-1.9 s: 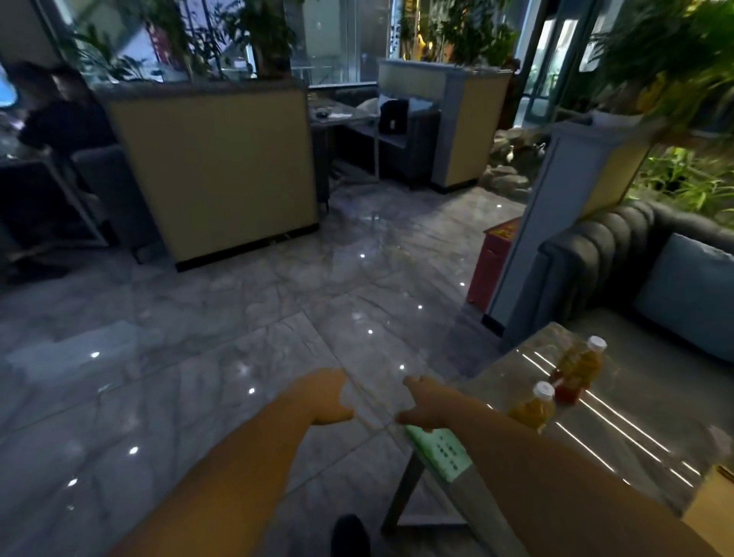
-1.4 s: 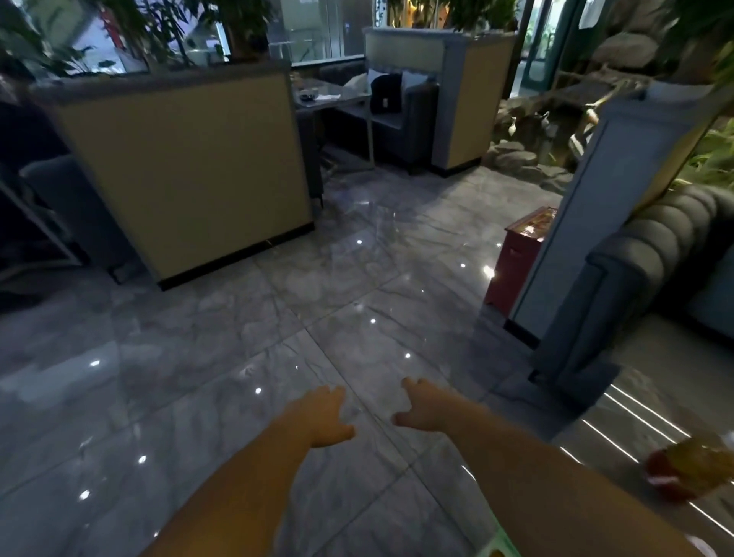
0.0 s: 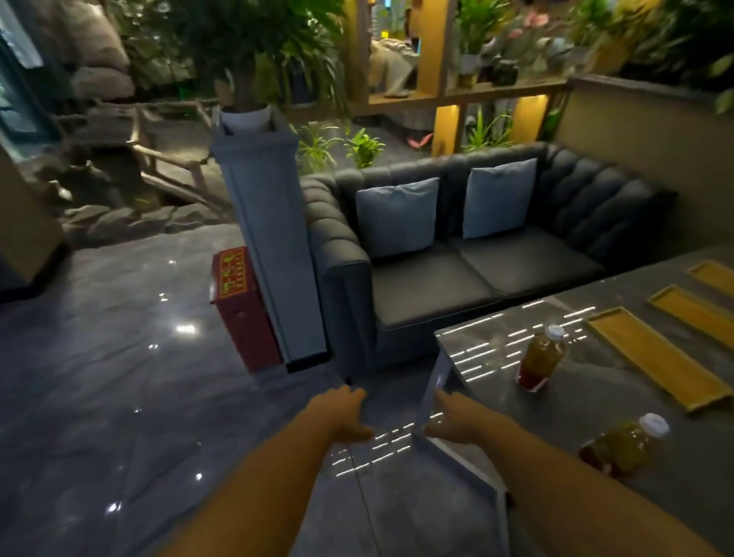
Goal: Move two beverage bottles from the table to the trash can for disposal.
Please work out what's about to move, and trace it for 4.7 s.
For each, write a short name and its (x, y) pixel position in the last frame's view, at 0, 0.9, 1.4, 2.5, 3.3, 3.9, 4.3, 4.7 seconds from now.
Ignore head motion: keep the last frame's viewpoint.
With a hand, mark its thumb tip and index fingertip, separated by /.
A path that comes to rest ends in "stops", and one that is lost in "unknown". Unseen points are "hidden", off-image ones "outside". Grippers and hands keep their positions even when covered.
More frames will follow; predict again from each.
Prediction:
tea bottle with white cap: (540, 358) (540, 358) (540, 358) (544, 358) (544, 360) (553, 411) (586, 468) outside
tea bottle with white cap: (620, 448) (620, 448) (620, 448) (627, 444) (634, 448) (600, 518) outside outside
left hand: (371, 431)/(359, 392) (461, 382)/(475, 365) (489, 393)/(500, 377) (551, 379)/(548, 352) (546, 382)/(545, 356) (530, 417)/(549, 403) (559, 446)/(598, 454) outside
right hand: (420, 429)/(437, 392) (497, 421)/(542, 424) (533, 448)/(576, 464) (591, 424)/(643, 459) (608, 434)/(649, 455) (573, 516)/(631, 531) outside outside

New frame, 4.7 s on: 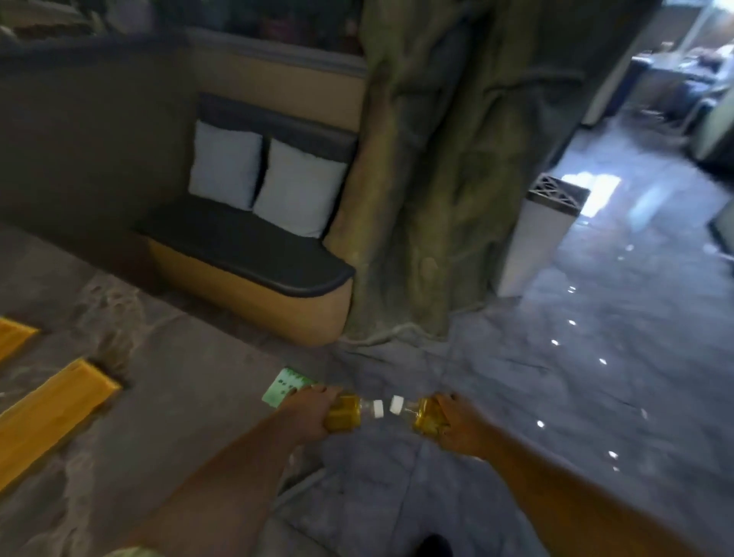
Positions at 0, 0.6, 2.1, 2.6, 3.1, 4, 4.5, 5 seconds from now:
tea bottle with white cap: (341, 412) (498, 371) (612, 216) (646, 194) (615, 174) (568, 172) (587, 181) (585, 183)
tea bottle with white cap: (431, 418) (592, 405) (676, 238) (687, 210) (650, 186) (585, 170) stops
left hand: (331, 430)/(338, 388) (481, 387)/(491, 356) (598, 227)/(602, 217) (631, 205)/(632, 198) (604, 185)/(602, 178) (571, 183)/(548, 182) (586, 185)/(572, 196) (583, 185)/(575, 196)
right hand: (424, 436)/(431, 398) (595, 433)/(587, 395) (677, 252)/(675, 241) (685, 218)/(683, 213) (651, 196)/(644, 189) (586, 178)/(572, 176) (579, 184)/(575, 183) (577, 185)/(576, 184)

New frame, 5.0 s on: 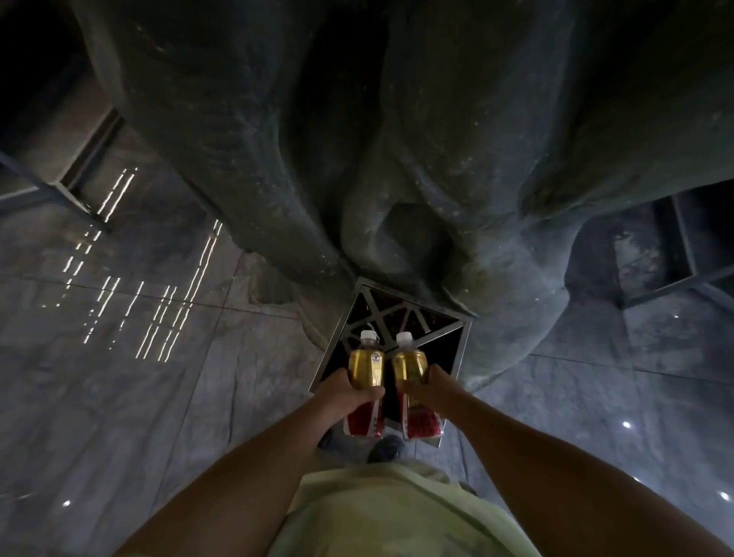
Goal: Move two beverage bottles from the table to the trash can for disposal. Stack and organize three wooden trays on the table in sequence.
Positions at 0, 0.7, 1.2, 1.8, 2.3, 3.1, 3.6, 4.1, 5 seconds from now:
left hand: (383, 390)/(363, 381) (388, 387)/(351, 371) (384, 387)/(340, 357) (317, 320)/(280, 285) (150, 302)/(120, 264) outside outside outside outside
right hand: (399, 383)/(404, 383) (395, 386)/(401, 385) (408, 371)/(413, 378) (374, 321)/(396, 277) (213, 297)/(232, 246) outside outside outside outside

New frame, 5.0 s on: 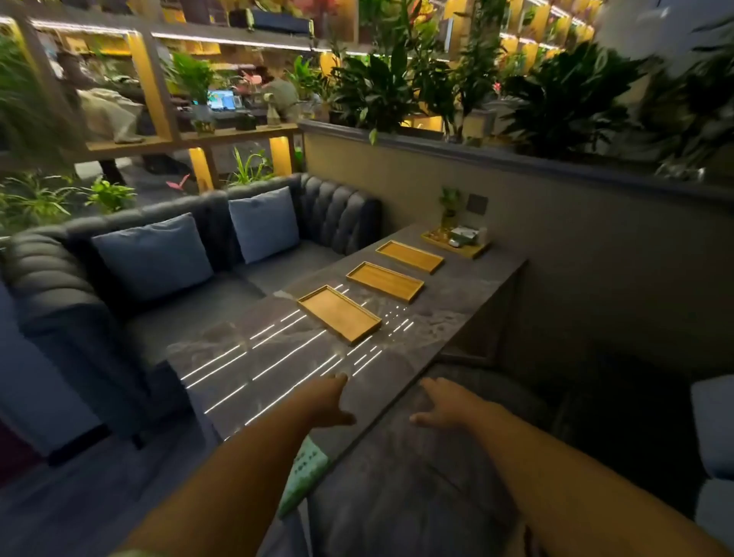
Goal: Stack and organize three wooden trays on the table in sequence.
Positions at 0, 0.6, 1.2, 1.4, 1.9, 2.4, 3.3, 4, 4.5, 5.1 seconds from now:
rectangular wooden tray: (338, 312) (338, 312) (338, 312) (340, 311) (340, 318) (339, 323) (346, 293) (338, 300) (349, 308) (377, 340)
left hand: (354, 419)/(345, 371) (393, 347)/(376, 327) (359, 320)/(339, 318) (347, 325)/(332, 320) (336, 323)/(324, 326) (327, 320)/(322, 320) (336, 287)/(329, 291) (342, 298)/(332, 299) (353, 302)/(347, 301) (341, 343)/(336, 345)
right hand: (409, 420)/(420, 383) (423, 336)/(418, 318) (380, 318)/(375, 306) (370, 314)/(366, 307) (357, 302)/(358, 304) (350, 302)/(354, 307) (354, 269)/(361, 271) (370, 266)/(371, 261) (375, 279)/(372, 286) (394, 303)/(390, 309)

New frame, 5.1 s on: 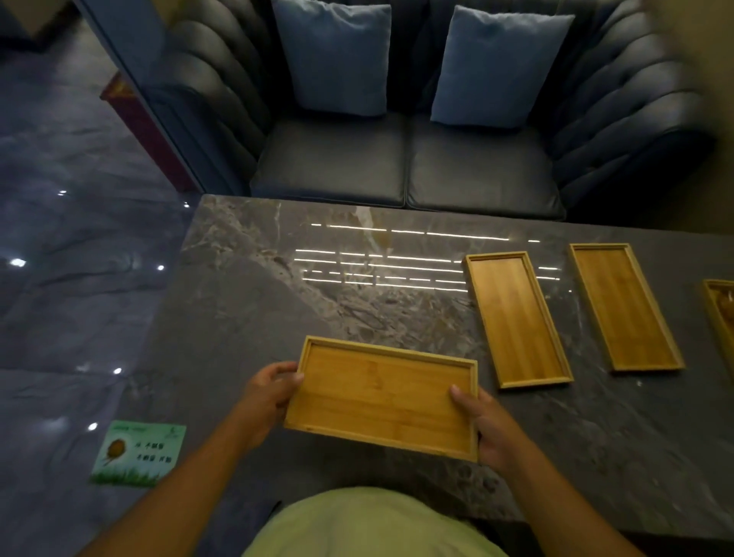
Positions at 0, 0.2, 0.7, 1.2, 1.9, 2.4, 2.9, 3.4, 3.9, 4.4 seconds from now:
rectangular wooden tray: (384, 397) (377, 412) (374, 422) (374, 421) (373, 423) (383, 420) stops
rectangular wooden tray: (517, 318) (517, 318) (517, 318) (517, 318) (517, 318) (517, 318) (517, 318) (519, 318) (514, 320) (529, 300)
left hand: (301, 377)/(302, 369) (304, 400)/(297, 396) (302, 408)/(296, 407) (301, 408)/(293, 413) (302, 411)/(289, 414) (332, 379)/(315, 354) (448, 350)/(424, 325) (495, 328)/(474, 318) (492, 319)/(482, 311) (502, 297)/(496, 294)
right hand: (448, 389)/(441, 382) (438, 397)/(434, 392) (443, 406)/(443, 416) (446, 406)/(452, 416) (446, 412)/(456, 423) (454, 382)/(472, 369) (526, 341)/(542, 316) (543, 322)/(553, 322) (540, 317)/(545, 316) (561, 295)/(557, 292)

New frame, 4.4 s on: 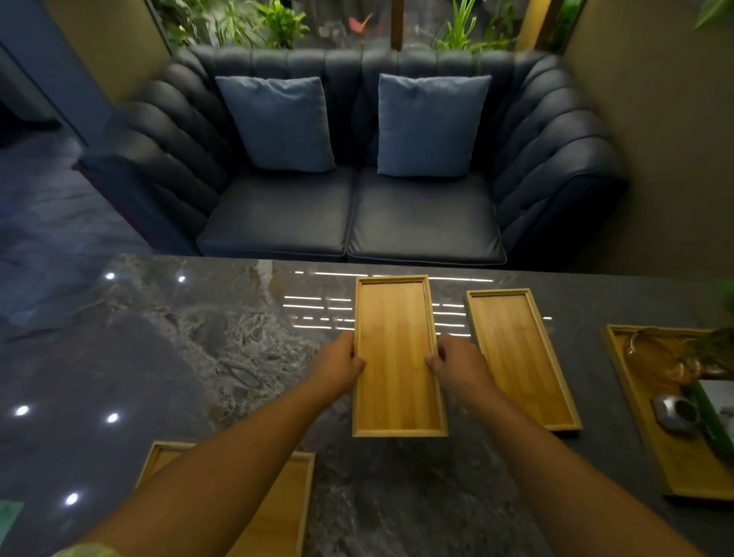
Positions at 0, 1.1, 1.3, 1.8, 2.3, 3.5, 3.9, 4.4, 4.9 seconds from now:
rectangular wooden tray: (397, 355) (244, 322) (215, 326) (172, 309) (178, 313) (156, 420) (194, 508) (196, 540) (207, 505)
left hand: (366, 353)/(361, 350) (208, 318)/(213, 310) (176, 322)/(185, 310) (146, 323)/(151, 315) (148, 348)/(171, 321) (29, 411)/(107, 369) (119, 467)/(126, 464) (125, 507)/(121, 500) (139, 474)/(131, 480)
right hand: (426, 349)/(428, 346) (278, 321)/(277, 332) (247, 324)/(250, 332) (223, 336)/(230, 333) (207, 350)/(241, 330) (236, 423)/(257, 402) (286, 496)/(281, 497) (296, 523)/(296, 530) (299, 488)/(300, 495)

